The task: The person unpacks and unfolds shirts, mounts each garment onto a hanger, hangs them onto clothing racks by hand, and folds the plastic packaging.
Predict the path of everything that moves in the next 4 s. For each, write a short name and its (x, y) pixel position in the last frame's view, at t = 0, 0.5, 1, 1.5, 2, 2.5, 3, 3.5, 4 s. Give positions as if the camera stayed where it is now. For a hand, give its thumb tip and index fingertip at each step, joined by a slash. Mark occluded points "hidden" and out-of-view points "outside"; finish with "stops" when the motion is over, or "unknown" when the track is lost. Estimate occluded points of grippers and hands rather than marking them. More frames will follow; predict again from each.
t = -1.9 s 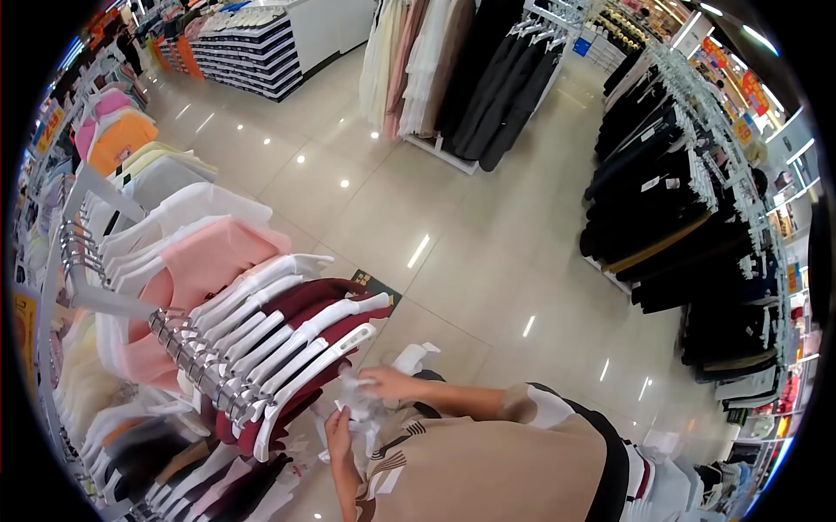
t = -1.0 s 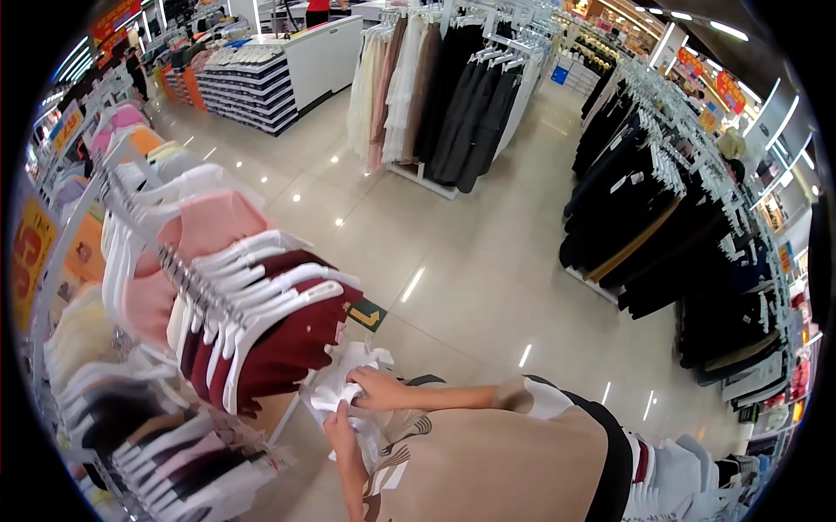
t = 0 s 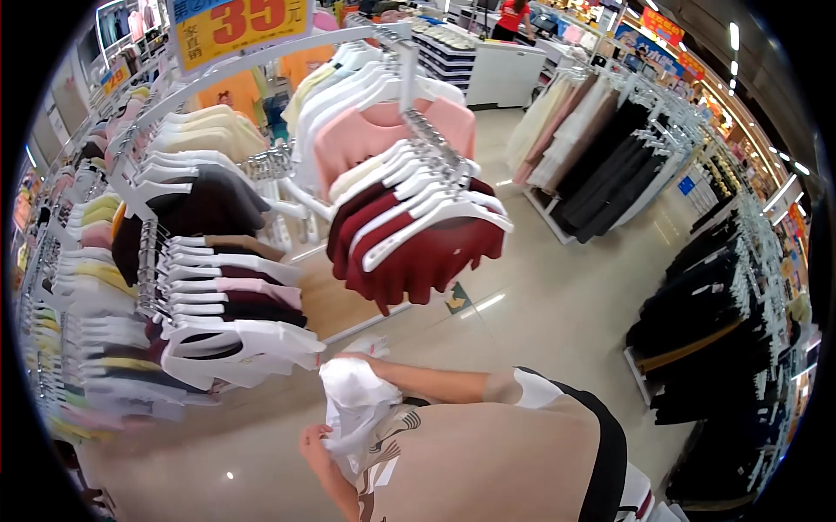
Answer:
white T-shirt: (353, 402) (269, 409) (231, 426) (172, 475) (146, 487) (122, 488) (103, 474) (94, 481) hidden
translucent plastic packaging bag: hidden hidden hidden hidden hidden (109, 456) (89, 446) hidden hidden
left hand: (312, 426)/(325, 421) (249, 416)/(260, 405) (194, 433)/(208, 424) (179, 494)/(178, 484) (138, 495)/(134, 488) (120, 485)/(124, 486) (105, 471)/(107, 467) unknown
right hand: (338, 359)/(327, 367) (248, 398)/(241, 399) (245, 400)/(240, 395) (194, 485)/(162, 449) (162, 488)/(153, 484) (113, 479)/(116, 483) (94, 469)/(97, 468) (86, 469)/(85, 459) unknown

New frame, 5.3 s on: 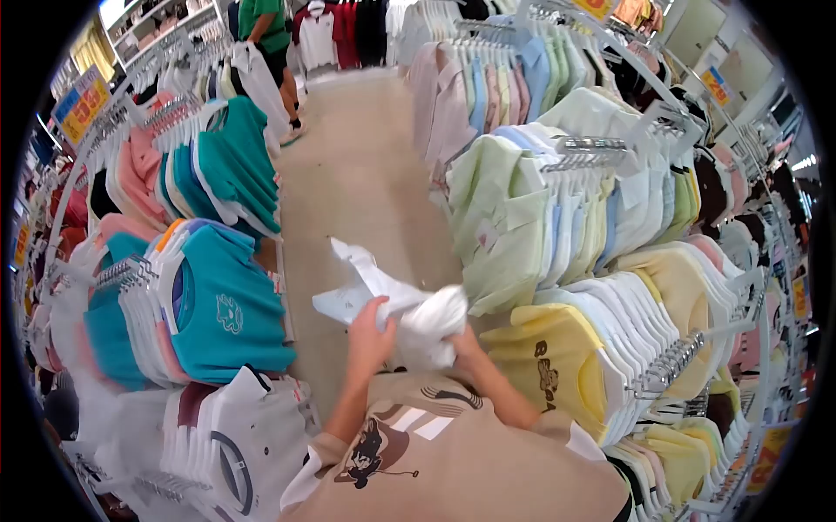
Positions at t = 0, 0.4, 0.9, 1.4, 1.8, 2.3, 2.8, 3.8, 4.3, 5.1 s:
white T-shirt: (428, 324) (441, 252) (408, 173) hidden hidden hidden hidden hidden hidden hidden
translucent plastic packaging bag: (355, 290) (367, 265) (376, 165) (411, 127) (411, 127) (411, 127) (410, 109) (409, 86) (389, 97) (379, 141)
pale pink collared shirt: (438, 104) (438, 104) (438, 104) (438, 104) (438, 104) (438, 75) (431, 85) (412, 133) (387, 143) (379, 197)
left hand: (390, 315)/(388, 300) (357, 231)/(368, 235) (422, 180)/(425, 181) (400, 102)/(395, 100) (417, 56)/(416, 53) (420, 44)/(426, 42) (422, 62)/(428, 71) (405, 96)/(403, 97) (375, 116)/(381, 122) (367, 175)/(374, 182)
right hand: (440, 339)/(437, 312) (452, 254)/(443, 233) (402, 200)/(399, 199) (428, 141)/(424, 137) (462, 100)/(468, 93) (454, 86)/(464, 83) (456, 70)/(460, 70) (434, 138)/(431, 139) (390, 135)/(388, 139) (361, 183)/(357, 193)

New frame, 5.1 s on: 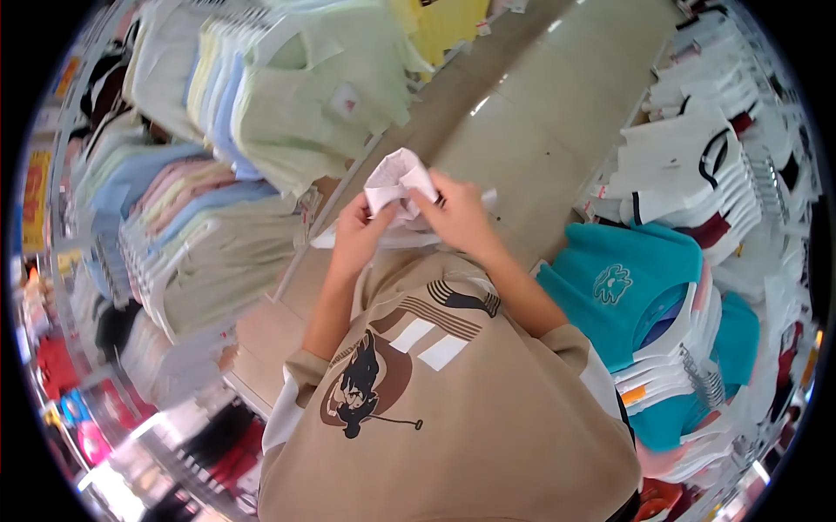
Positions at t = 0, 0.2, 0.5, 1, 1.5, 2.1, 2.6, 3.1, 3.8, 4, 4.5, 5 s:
translucent plastic packaging bag: (333, 235) (407, 158) (506, 108) (535, 53) hidden hidden hidden hidden hidden hidden outside hidden
pale pink collared shirt: (401, 189) (453, 150) (525, 114) (562, 56) (558, 22) (620, 22) (626, 15) outside outside outside outside outside
left hand: (393, 209)/(394, 195) (450, 175)/(467, 156) (501, 95)/(530, 82) (567, 12)/(560, 1) outside outside outside outside outside unknown
right hand: (415, 196)/(429, 194) (469, 155)/(472, 145) (555, 80)/(554, 76) (599, 20)/(584, 8) (603, 3)/(597, 4) outside outside outside outside outside unknown

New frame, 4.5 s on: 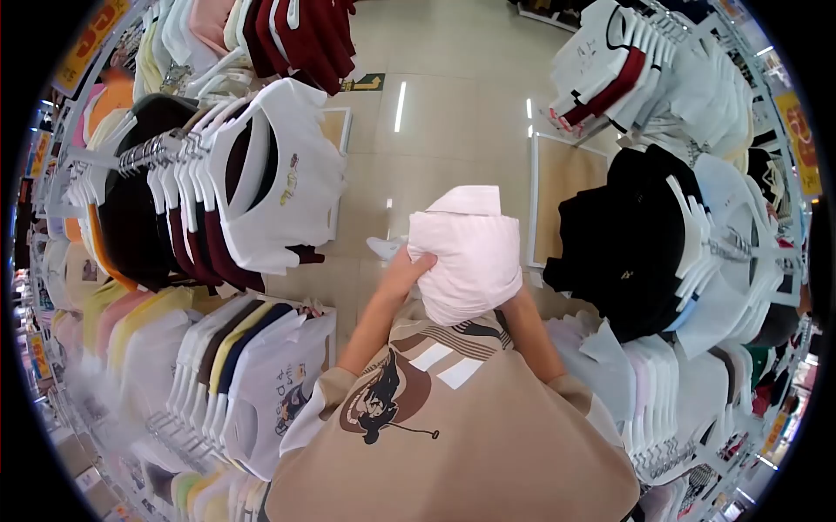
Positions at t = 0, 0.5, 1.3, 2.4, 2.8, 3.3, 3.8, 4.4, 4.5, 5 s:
white T-shirt: hidden hidden hidden outside outside outside (411, 39) (373, 133) (366, 154) (345, 238)
translucent plastic packaging bag: (385, 248) (413, 141) (443, 42) outside outside outside (413, 51) (374, 164) (365, 187) (346, 269)
pale pink collared shirt: (466, 257) (431, 113) (529, 3) outside outside hidden hidden hidden hidden hidden
left hand: (434, 256)/(434, 235) (408, 111)/(407, 113) (436, 55)/(432, 56) outside outside outside (407, 5)/(397, 3) (385, 112)/(374, 111) (380, 130)/(369, 129) (364, 226)/(354, 222)
right hand: (469, 251)/(470, 217) (472, 124)/(459, 105) outside outside outside outside (412, 45)/(412, 60) (368, 141)/(375, 155) (364, 166)/(372, 179) (362, 237)/(370, 246)

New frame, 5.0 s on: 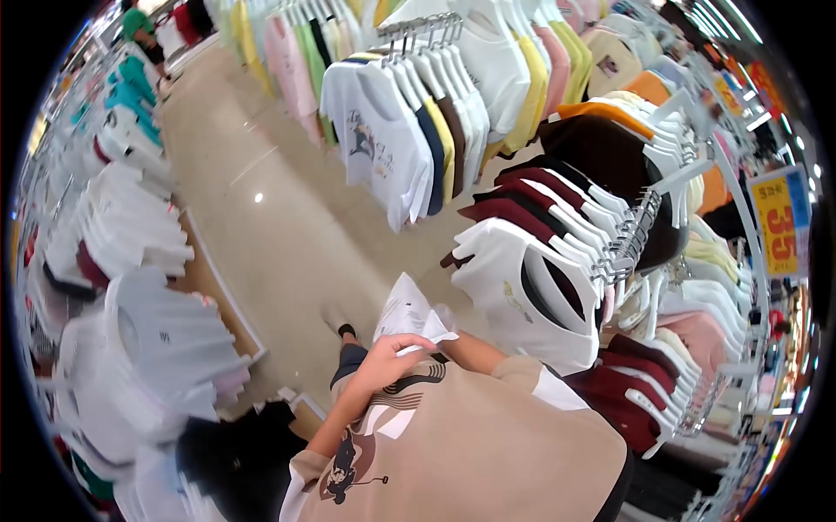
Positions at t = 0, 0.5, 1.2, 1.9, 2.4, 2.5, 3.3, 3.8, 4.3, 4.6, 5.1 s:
white T-shirt: (428, 329) (337, 244) (231, 190) (254, 82) (224, 54) (210, 55) (191, 59) (219, 79) (231, 122) (232, 180) (247, 310)
translucent plastic packaging bag: (405, 307) (325, 225) (230, 172) (224, 108) (194, 90) (191, 81) (170, 75) (183, 96) (204, 127) (223, 153) (251, 252)
left hand: (419, 359)/(430, 354) (308, 242)/(314, 239) (213, 175)/(214, 170) (209, 118)/(211, 110) (217, 78)/(223, 68) (216, 68)/(225, 58) (188, 65)/(195, 61) (203, 88)/(214, 89) (208, 125)/(211, 131) (207, 160)/(209, 167) (257, 242)/(265, 248)
right hand: (418, 337)/(407, 334) (340, 271)/(345, 265) (244, 191)/(243, 186) (275, 64)/(260, 66) (232, 24)/(218, 28) (222, 26)/(211, 32) (207, 48)/(209, 51) (226, 71)/(224, 78) (238, 119)/(246, 111) (247, 195)/(259, 181) (237, 349)/(251, 339)

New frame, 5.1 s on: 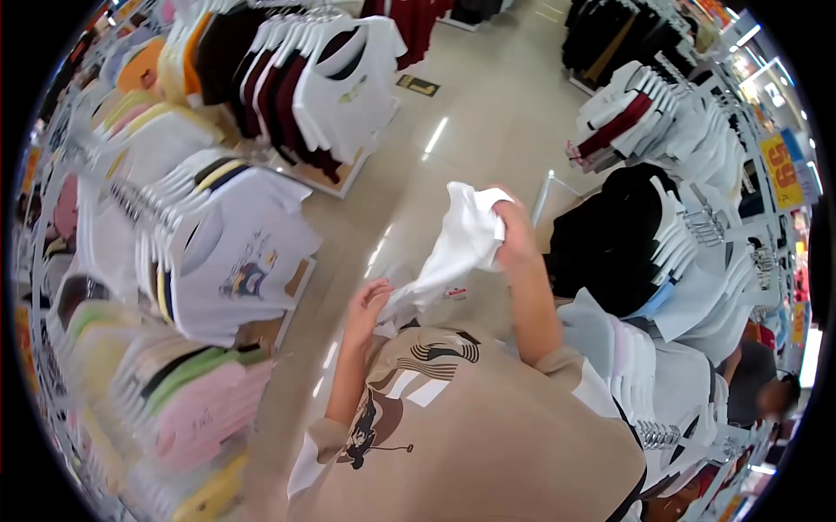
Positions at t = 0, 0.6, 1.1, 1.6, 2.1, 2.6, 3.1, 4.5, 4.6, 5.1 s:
white T-shirt: (455, 248) (534, 146) (575, 100) (581, 60) (569, 32) (523, 18) (492, 1) outside outside outside
translucent plastic packaging bag: (398, 307) (426, 178) (491, 122) (535, 88) (524, 51) hidden hidden outside outside outside
white plastic hanger: hidden hidden outside outside outside outside outside outside outside (445, 8)
left hand: (385, 302)/(387, 294) (450, 165)/(451, 161) (517, 125)/(514, 131) (524, 72)/(524, 76) (516, 39)/(517, 45) (512, 20)/(514, 24) (478, 4)/(481, 6) outside outside outside
right hand: (493, 204)/(476, 198) (601, 102)/(593, 122) (624, 73)/(620, 74) (615, 45)/(608, 39) (594, 20)/(586, 17) (532, 17)/(525, 15) (512, 0)/(506, 0) outside outside outside

